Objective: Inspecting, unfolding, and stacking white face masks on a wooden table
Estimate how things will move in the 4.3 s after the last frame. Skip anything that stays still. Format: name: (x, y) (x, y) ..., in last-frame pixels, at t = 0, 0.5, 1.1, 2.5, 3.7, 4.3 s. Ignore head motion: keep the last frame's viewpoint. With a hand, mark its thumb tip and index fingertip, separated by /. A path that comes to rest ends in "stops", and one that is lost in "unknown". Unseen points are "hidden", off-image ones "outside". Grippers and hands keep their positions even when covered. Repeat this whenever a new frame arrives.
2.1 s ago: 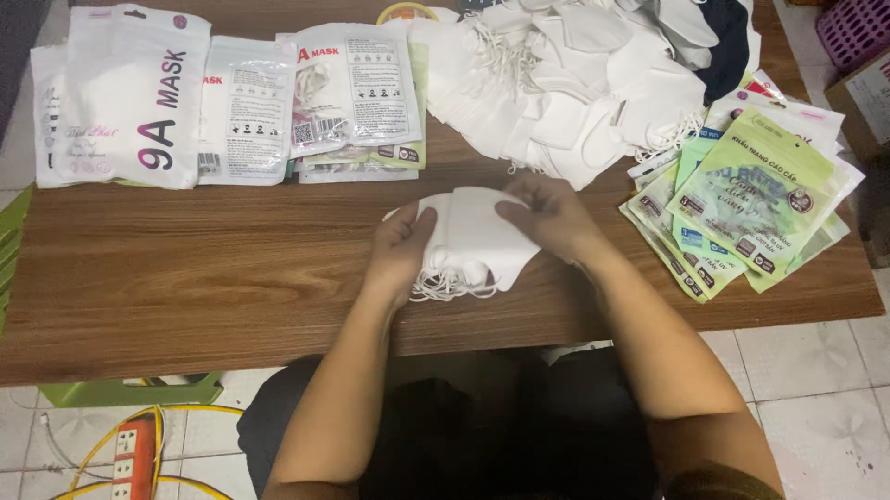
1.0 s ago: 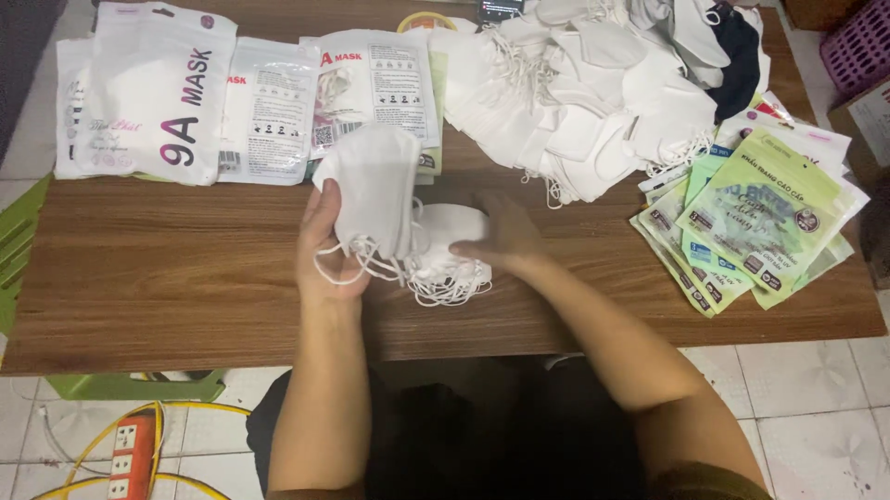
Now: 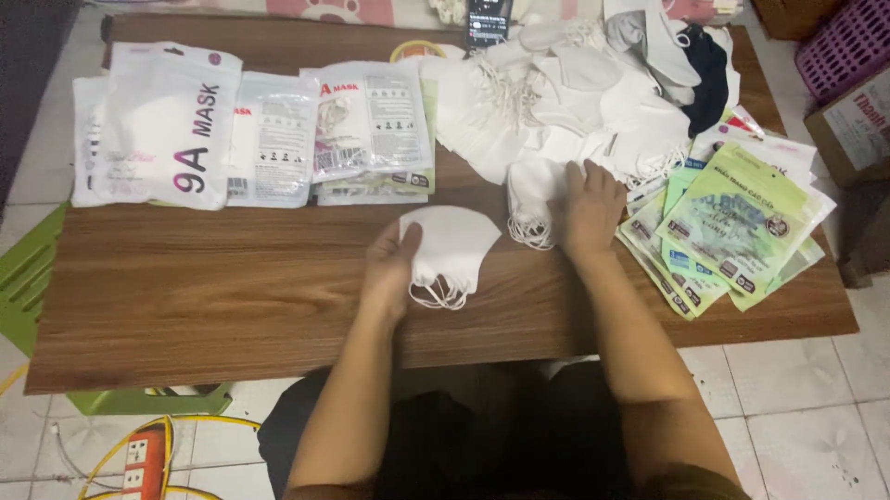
stack of white face masks: (451, 250) (452, 253) (486, 258) (476, 253) (462, 250) (470, 247)
stack of white face masks: (537, 194) (581, 161) stops
white face mask: hidden (563, 181) (493, 254) hidden hidden hidden
white face mask: hidden hidden hidden hidden (557, 184) (475, 248)
left hand: (416, 227)/(421, 216) (428, 233)/(433, 226) (459, 236)/(463, 228) (450, 243)/(468, 230) (449, 242)/(456, 229) (444, 224)/(451, 225)
right hand: (555, 202)/(570, 167) (577, 188)/(583, 181) (512, 234)/(521, 237) (557, 204)/(573, 176) (570, 186)/(590, 162) (493, 228)/(497, 210)

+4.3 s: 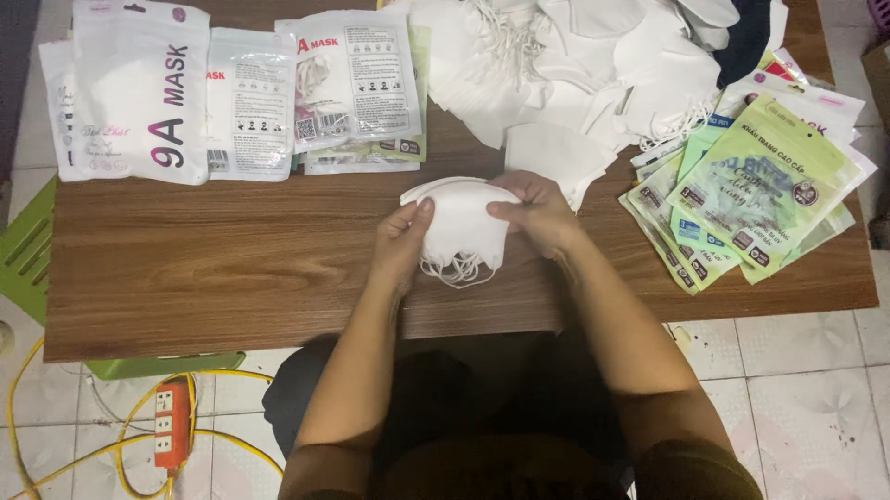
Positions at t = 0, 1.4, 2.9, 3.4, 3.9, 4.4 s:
white face mask: hidden hidden hidden (505, 197) (474, 226) hidden
right hand: (482, 205)/(489, 184) (559, 160)/(571, 150) (557, 161)/(565, 150) (523, 171)/(525, 168) (492, 202)/(497, 197) (549, 161)/(563, 138)

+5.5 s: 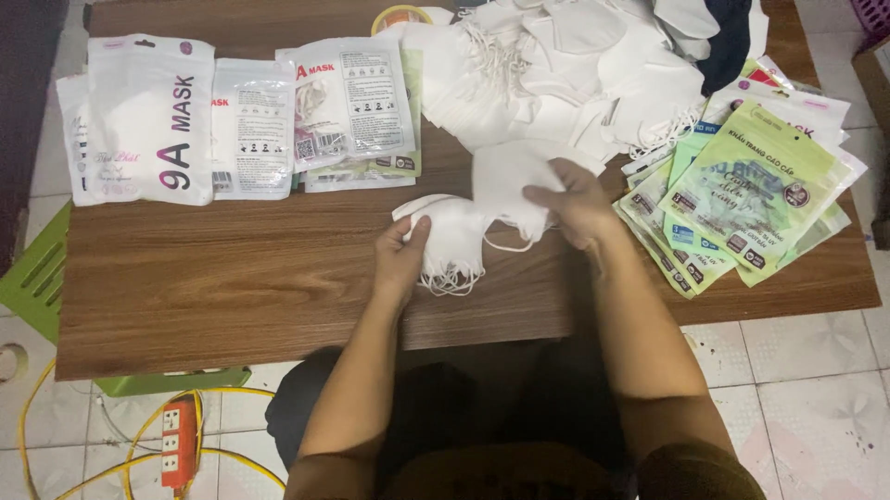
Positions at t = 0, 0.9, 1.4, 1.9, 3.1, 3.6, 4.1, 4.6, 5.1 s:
stack of white face masks: (448, 239) (456, 241) (465, 244) (449, 244) (474, 249) (470, 248) (460, 234) (452, 238) (459, 237)
white face mask: hidden hidden hidden hidden hidden hidden hidden (536, 172) (470, 231)
left hand: (425, 220)/(427, 214) (430, 219)/(432, 213) (440, 223)/(442, 218) (428, 220)/(430, 215) (452, 230)/(454, 223) (447, 227)/(452, 218) (423, 214)/(427, 207) (421, 212)/(423, 205) (431, 213)/(437, 207)
right hand: (527, 189)/(534, 172) (510, 195)/(512, 182) (555, 183)/(566, 149) (523, 180)/(524, 175) (557, 184)/(575, 152) (567, 176)/(574, 161) (576, 165)/(580, 165) (565, 154)/(572, 141) (494, 199)/(497, 189)

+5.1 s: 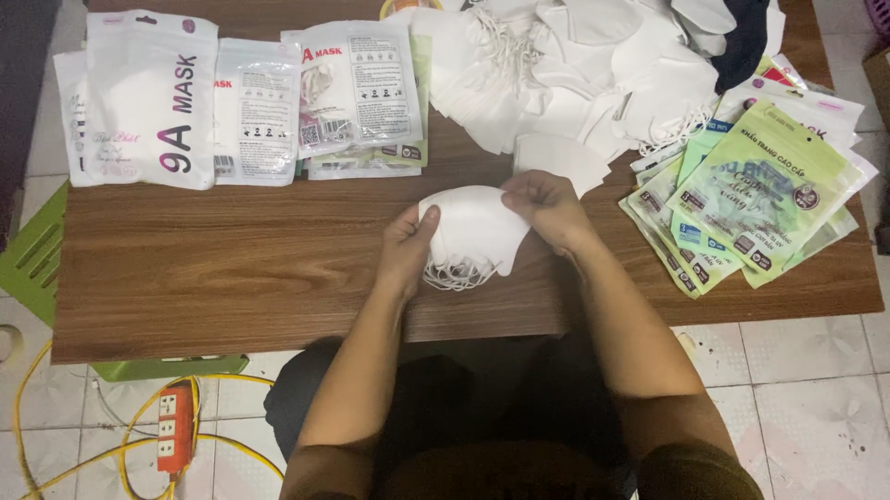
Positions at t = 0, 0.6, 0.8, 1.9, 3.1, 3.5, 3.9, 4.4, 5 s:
white face mask: hidden hidden hidden (546, 166) (474, 233) hidden hidden hidden hidden
white face mask: hidden hidden hidden hidden hidden hidden hidden (541, 177) (478, 237)
left hand: (438, 208)/(443, 202) (436, 209)/(444, 205) (436, 208)/(444, 205) (435, 209)/(443, 206) (444, 210)/(449, 207) (439, 210)/(444, 207) (439, 210)/(444, 207) (433, 219)/(422, 183) (450, 217)/(452, 211)
right hand: (502, 196)/(506, 185) (527, 181)/(528, 170) (559, 178)/(581, 143) (581, 165)/(582, 152) (497, 208)/(502, 196) (538, 178)/(547, 161) (569, 183)/(582, 158) (566, 165)/(567, 160) (491, 212)/(495, 204)

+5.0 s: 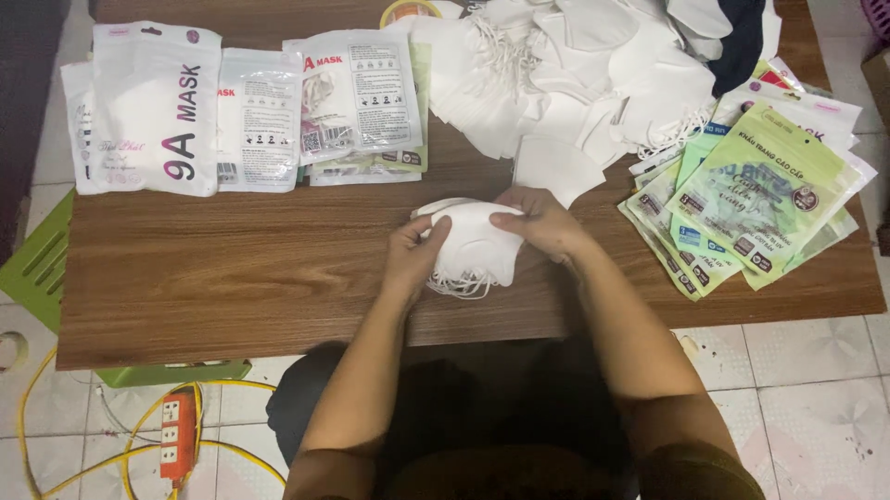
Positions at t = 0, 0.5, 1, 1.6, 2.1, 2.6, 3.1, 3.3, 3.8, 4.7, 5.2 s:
stack of white face masks: (473, 243) (466, 249) (468, 249) (455, 235) (458, 233) (453, 244) (449, 233) (467, 237) (469, 238) (452, 227) (449, 238)
white face mask: hidden hidden (543, 177) (538, 168) (495, 208) (482, 215) (509, 213) (476, 231) (473, 233) hidden hidden
white face mask: hidden hidden hidden hidden hidden (534, 158) (534, 158) (534, 158) (534, 158) (539, 157) (480, 222)
left hand: (449, 221)/(451, 215) (439, 222)/(443, 224) (438, 223)/(441, 222) (413, 206)/(426, 199) (424, 200)/(437, 197) (436, 202)/(450, 201) (433, 204)/(444, 199) (436, 205)/(448, 202) (448, 209)/(455, 206) (422, 196)/(431, 190) (434, 197)/(442, 188)
right hand: (490, 216)/(494, 207) (567, 190)/(582, 162) (574, 174)/(582, 165) (578, 165)/(589, 141) (515, 196)/(519, 180) (508, 200)/(511, 188) (518, 195)/(525, 181) (494, 208)/(502, 198) (498, 206)/(501, 199) (582, 147)/(582, 144) (500, 202)/(503, 194)

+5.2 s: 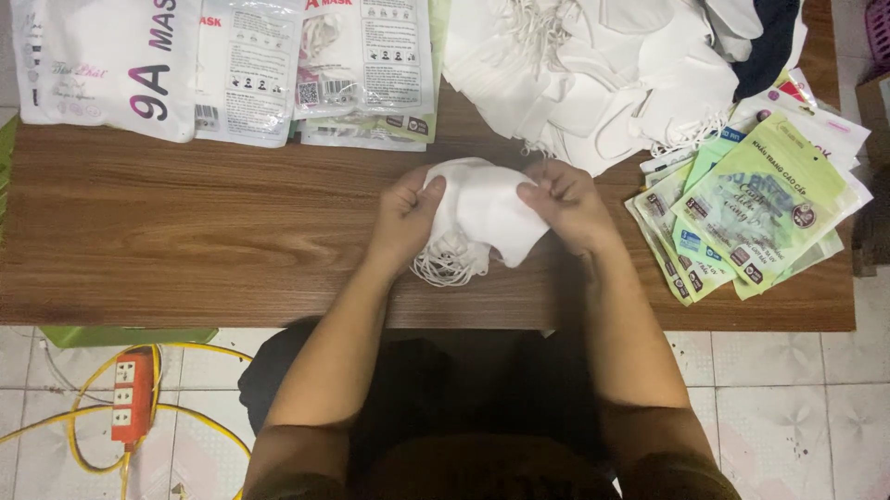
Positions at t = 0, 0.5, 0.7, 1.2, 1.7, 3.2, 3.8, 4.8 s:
stack of white face masks: (456, 222) (477, 218) (475, 218) (376, 173) (433, 179) (476, 223) (474, 217) (465, 212)
stack of white face masks: hidden hidden hidden (450, 231) (512, 201) (578, 172) stops
left hand: (446, 177)/(454, 167) (449, 181)/(464, 174) (445, 180)/(461, 180) (347, 147)/(359, 134) (384, 153)/(395, 139) (457, 189)/(465, 183) (449, 186)/(457, 182) (442, 180)/(448, 173)
right hand: (517, 190)/(520, 181) (508, 185)/(510, 182) (505, 187)/(507, 185) (450, 224)/(476, 182) (511, 202)/(529, 160) (495, 194)/(504, 185) (553, 160)/(560, 147) (623, 139)/(623, 131)

